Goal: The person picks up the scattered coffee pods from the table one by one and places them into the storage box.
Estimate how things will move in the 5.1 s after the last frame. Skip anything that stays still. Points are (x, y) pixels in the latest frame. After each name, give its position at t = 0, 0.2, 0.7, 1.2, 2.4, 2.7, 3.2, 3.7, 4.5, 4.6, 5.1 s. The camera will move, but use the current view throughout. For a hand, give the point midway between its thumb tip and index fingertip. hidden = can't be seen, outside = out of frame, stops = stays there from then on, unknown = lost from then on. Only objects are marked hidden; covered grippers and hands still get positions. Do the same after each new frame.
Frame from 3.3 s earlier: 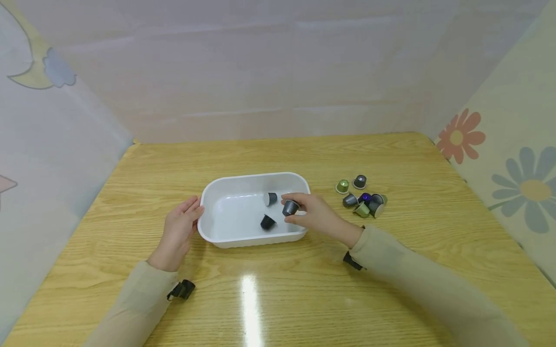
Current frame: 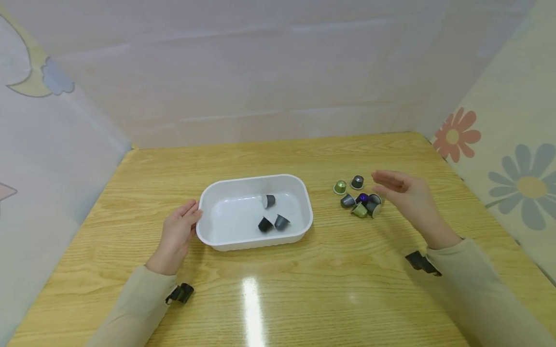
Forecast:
green coffee pod: (377, 200) (377, 200) (377, 200) (377, 200) (377, 200) (377, 200) (383, 193) (384, 186) (373, 183) (371, 183) (364, 178)
right hand: (381, 178) (384, 179) (389, 182) (388, 186) (380, 196) (380, 199) (386, 192) (385, 184) (374, 181) (372, 180) (366, 174)

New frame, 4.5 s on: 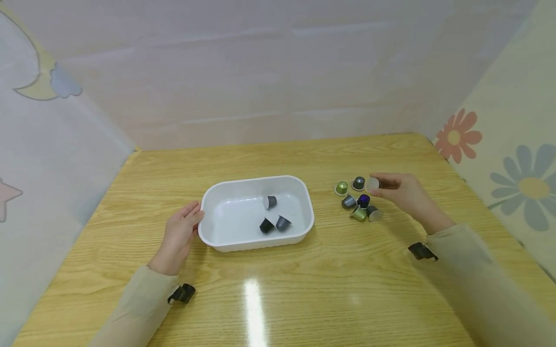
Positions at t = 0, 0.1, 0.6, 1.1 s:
green coffee pod: (374, 184) (371, 184) (365, 179) (356, 177)
right hand: (375, 183) (374, 181) (367, 176) (360, 174)

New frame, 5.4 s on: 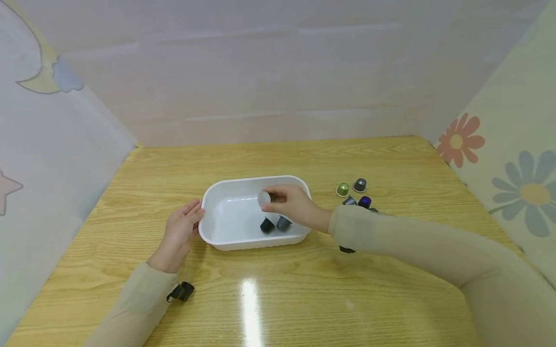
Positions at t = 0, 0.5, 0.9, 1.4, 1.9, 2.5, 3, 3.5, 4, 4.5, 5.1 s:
green coffee pod: (266, 199) (253, 204) (245, 209) (236, 217) (235, 220) (242, 226) stops
right hand: (267, 201) (253, 207) (245, 213) (236, 222) (235, 225) (254, 215) (279, 209) (297, 209) (310, 210) (318, 211) (331, 212)

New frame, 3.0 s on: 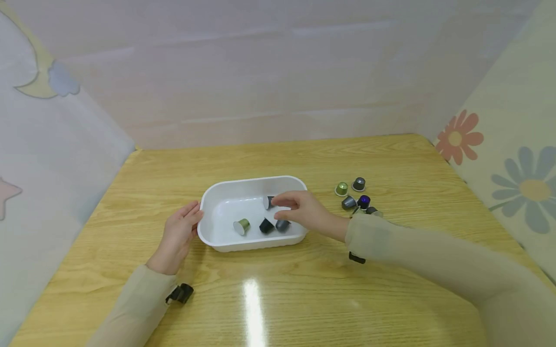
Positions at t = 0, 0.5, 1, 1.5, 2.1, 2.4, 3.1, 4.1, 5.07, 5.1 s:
right hand: (278, 210) (296, 209) (308, 210) (316, 211) (330, 211) (341, 210) (359, 207) (380, 205) stops

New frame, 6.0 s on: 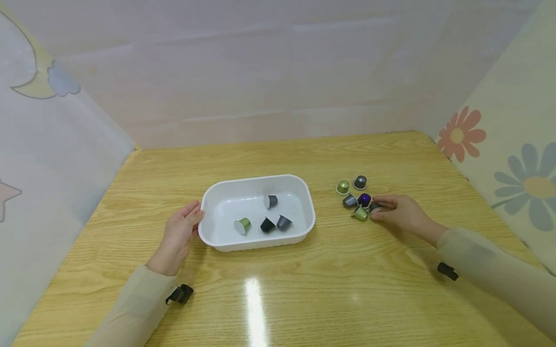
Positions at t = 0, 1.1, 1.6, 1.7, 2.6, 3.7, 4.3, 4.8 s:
gray coffee pod: (375, 209) (379, 198) (367, 199) (364, 198) (341, 197) (317, 198) (309, 199) (297, 199)
right hand: (378, 207) (380, 197) (370, 198) (367, 198) (344, 196) (319, 199) (311, 200) (299, 200)

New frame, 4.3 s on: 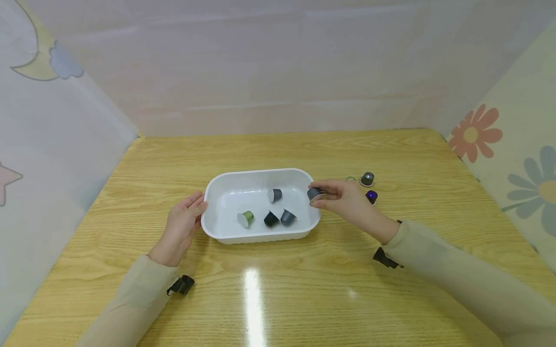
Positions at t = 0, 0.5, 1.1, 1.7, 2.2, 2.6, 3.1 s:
gray coffee pod: (315, 195) (303, 194) (282, 193) (270, 191) (260, 189) (256, 189) (251, 190)
right hand: (317, 196) (304, 196) (284, 194) (272, 193) (262, 190) (257, 189) (252, 190)

